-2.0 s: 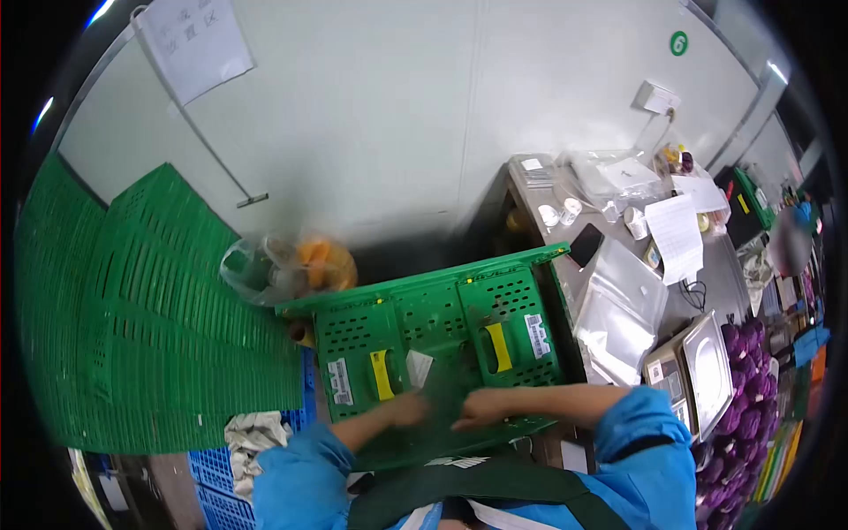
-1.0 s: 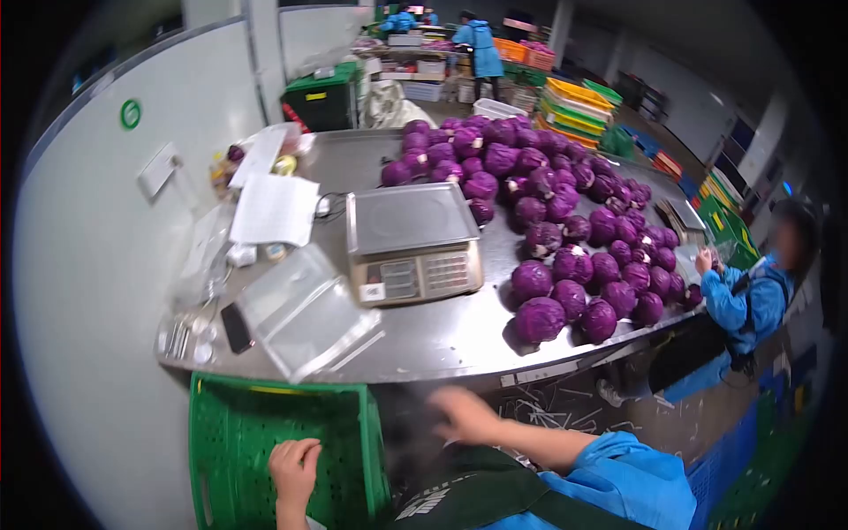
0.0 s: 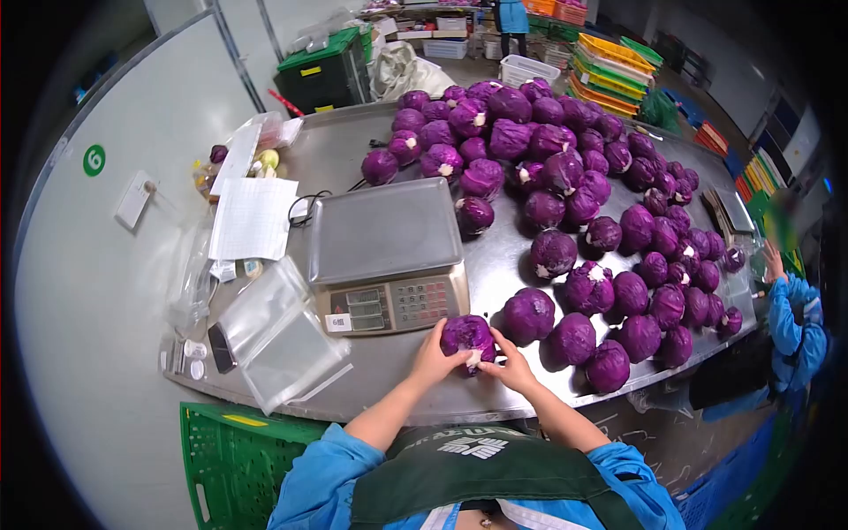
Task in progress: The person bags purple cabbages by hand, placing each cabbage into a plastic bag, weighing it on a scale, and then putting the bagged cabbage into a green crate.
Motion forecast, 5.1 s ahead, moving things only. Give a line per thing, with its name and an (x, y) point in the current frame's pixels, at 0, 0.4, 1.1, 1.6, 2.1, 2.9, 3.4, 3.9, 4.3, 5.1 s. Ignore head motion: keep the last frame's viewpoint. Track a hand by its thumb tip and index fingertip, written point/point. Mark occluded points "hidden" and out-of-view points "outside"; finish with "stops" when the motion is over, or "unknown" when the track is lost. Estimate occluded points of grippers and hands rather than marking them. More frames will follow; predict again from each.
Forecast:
purple cabbage: (466, 342) (443, 361) (451, 362) (451, 362) (451, 362) (451, 362) (451, 388) (484, 387) stops
clear plastic bag: hidden (280, 363) (280, 355) (286, 337) (318, 329) (429, 410) (463, 392) (507, 385) (491, 443) (490, 468)
left hand: (468, 353)/(441, 318) (304, 361)/(297, 358) (297, 342)/(293, 339) (279, 338)/(281, 339) (299, 342)/(291, 331) (402, 391)/(404, 394) (413, 374)/(420, 373) (447, 440)/(445, 435) (466, 477)/(469, 472) (463, 482)/(474, 486)
right hand: (480, 366)/(492, 329) (452, 388)/(443, 349) (381, 340)/(385, 311) (387, 274)/(400, 235) (374, 319)/(374, 305) (466, 395)/(463, 388) (477, 358)/(468, 364) (541, 413)/(534, 398) (545, 497)/(546, 492) (480, 517)/(478, 514)

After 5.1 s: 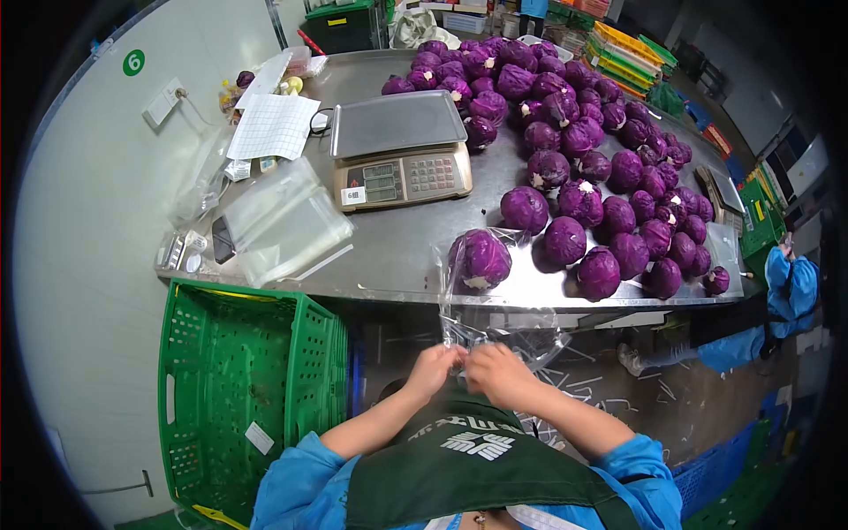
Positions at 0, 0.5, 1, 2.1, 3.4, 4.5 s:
purple cabbage: (480, 260) (480, 260) (480, 260) (223, 340) (226, 324) (226, 324)
clear plastic bag: (490, 302) (488, 302) (477, 275) (229, 347) (225, 329) (225, 329)
clear plastic bag: hidden hidden hidden (324, 253) (421, 219) (520, 211)
left hand: (456, 353)/(467, 361) (465, 334)/(475, 307) (445, 226)/(439, 216) (197, 347)/(209, 330) (379, 200)/(372, 199) (508, 201)/(509, 208)
right hand: (475, 387)/(473, 380) (552, 329)/(547, 301) (529, 257)/(515, 277) (337, 245)/(356, 220) (456, 205)/(454, 209) (543, 198)/(548, 199)

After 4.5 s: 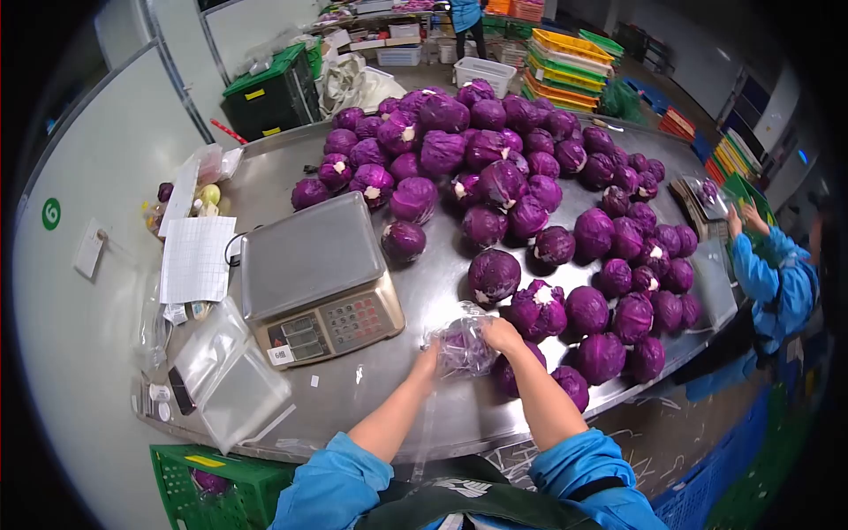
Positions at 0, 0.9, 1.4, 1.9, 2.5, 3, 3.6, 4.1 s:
purple cabbage: (464, 347) (427, 422) (427, 422) (427, 422) (427, 422) (427, 422) (438, 424) (291, 447)
clear plastic bag: (461, 351) (422, 483) (435, 502) (431, 505) (436, 512) (431, 450) (442, 421) (289, 465)
left hand: (445, 343)/(450, 344) (386, 498)/(368, 475) (415, 529)/(426, 525) (415, 528)/outside outside (403, 465)/(405, 456) (427, 399)/(428, 395) (248, 472)/(260, 435)
right hand: (490, 324)/(496, 320) (489, 503)/(481, 500) outside outside outside/(598, 522) (474, 451)/(474, 450) (475, 418)/(489, 381) (374, 483)/(351, 432)

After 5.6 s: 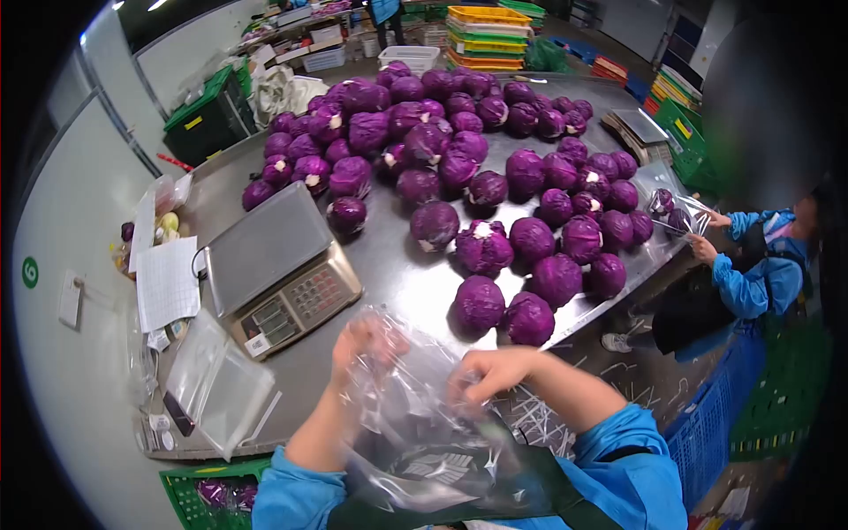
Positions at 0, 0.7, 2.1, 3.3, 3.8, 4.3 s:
purple cabbage: (529, 318) (530, 322) (278, 252) stops
clear plastic bag: (417, 417) (534, 346) (291, 268) (266, 284) (258, 283) (258, 283)
left hand: (391, 346)/(401, 352) (510, 325)/(505, 310) (318, 323)/(286, 316) (276, 351)/(289, 348) (268, 358)/(288, 354) (248, 351)/(218, 348)
right hand: (463, 404)/(448, 405) (557, 321)/(554, 307) (359, 286)/(357, 287) (282, 355)/(281, 348) (347, 389)/(357, 384) (373, 290)/(341, 261)

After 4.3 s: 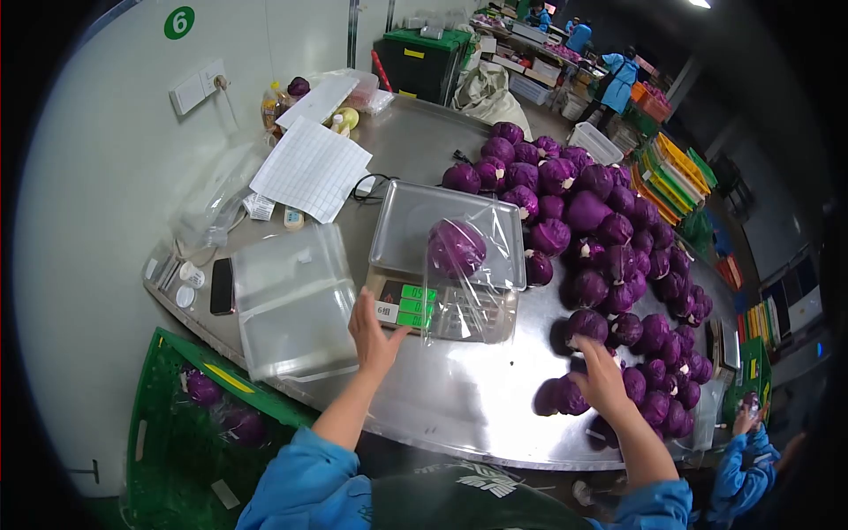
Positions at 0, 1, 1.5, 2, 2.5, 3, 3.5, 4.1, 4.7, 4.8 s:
purple cabbage: (456, 248) (467, 263) (469, 254) (265, 463) hidden hidden hidden hidden hidden hidden
clear plastic bag: (464, 276) (487, 258) (475, 249) (264, 467) hidden hidden hidden hidden hidden hidden
dark purple cabbage: (537, 268) (537, 268) (537, 268) (537, 268) (538, 268) (536, 257) (497, 257) stops
clear plastic bag: hidden hidden hidden hidden hidden (317, 333) (407, 388) (539, 379) (529, 337) (508, 285)
left hand: (399, 324)/(370, 298) (484, 225)/(478, 230) (447, 239)/(450, 220) (222, 463)/(247, 450) (291, 387)/(290, 383) (315, 336)/(310, 338) (387, 367)/(377, 369) (512, 406)/(524, 400) (503, 325)/(500, 319) (478, 260)/(480, 257)
right hand: (577, 374)/(580, 339) (535, 247)/(539, 244) (495, 228)/(468, 243) (417, 375)/(410, 363) (535, 271)/(563, 263) (537, 267)/(556, 243) (428, 371)/(430, 362) (558, 311)/(560, 298) (561, 321)/(548, 309) (538, 274)/(548, 269)

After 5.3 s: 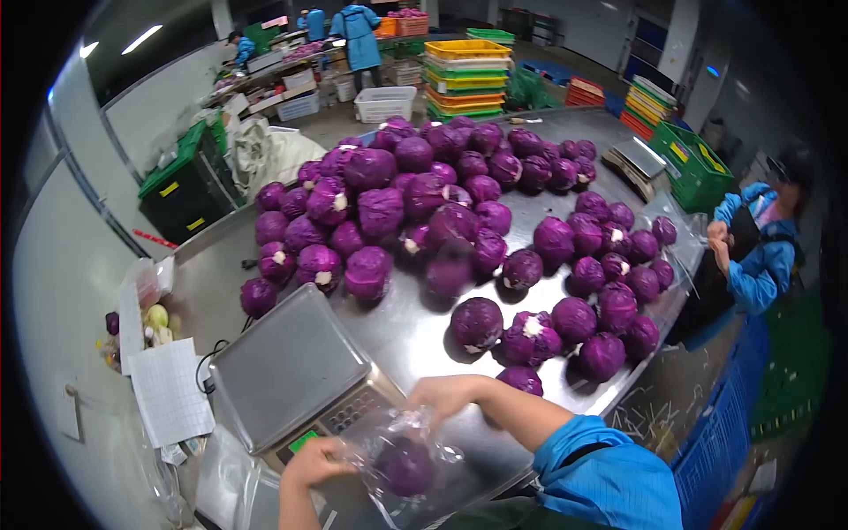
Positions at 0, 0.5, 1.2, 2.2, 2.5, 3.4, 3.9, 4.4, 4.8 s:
dark purple cabbage: (404, 466) (469, 458) (463, 481) (426, 468) stops
clear plastic bag: (401, 461) (501, 451) (498, 489) (463, 513) (456, 512) (450, 526) (459, 527) (451, 516) (449, 480)
small purple cabbage: (586, 277) (588, 273) (515, 496) (437, 503) stops
left hand: (358, 470)/(358, 458) (520, 497)/(519, 490) outside outside outside outside outside outside outside
right hand: (427, 439)/(417, 432) (584, 290)/(585, 255) (499, 499)/(471, 509) outside outside outside outside (498, 517)/(482, 516) (479, 470)/(492, 472)

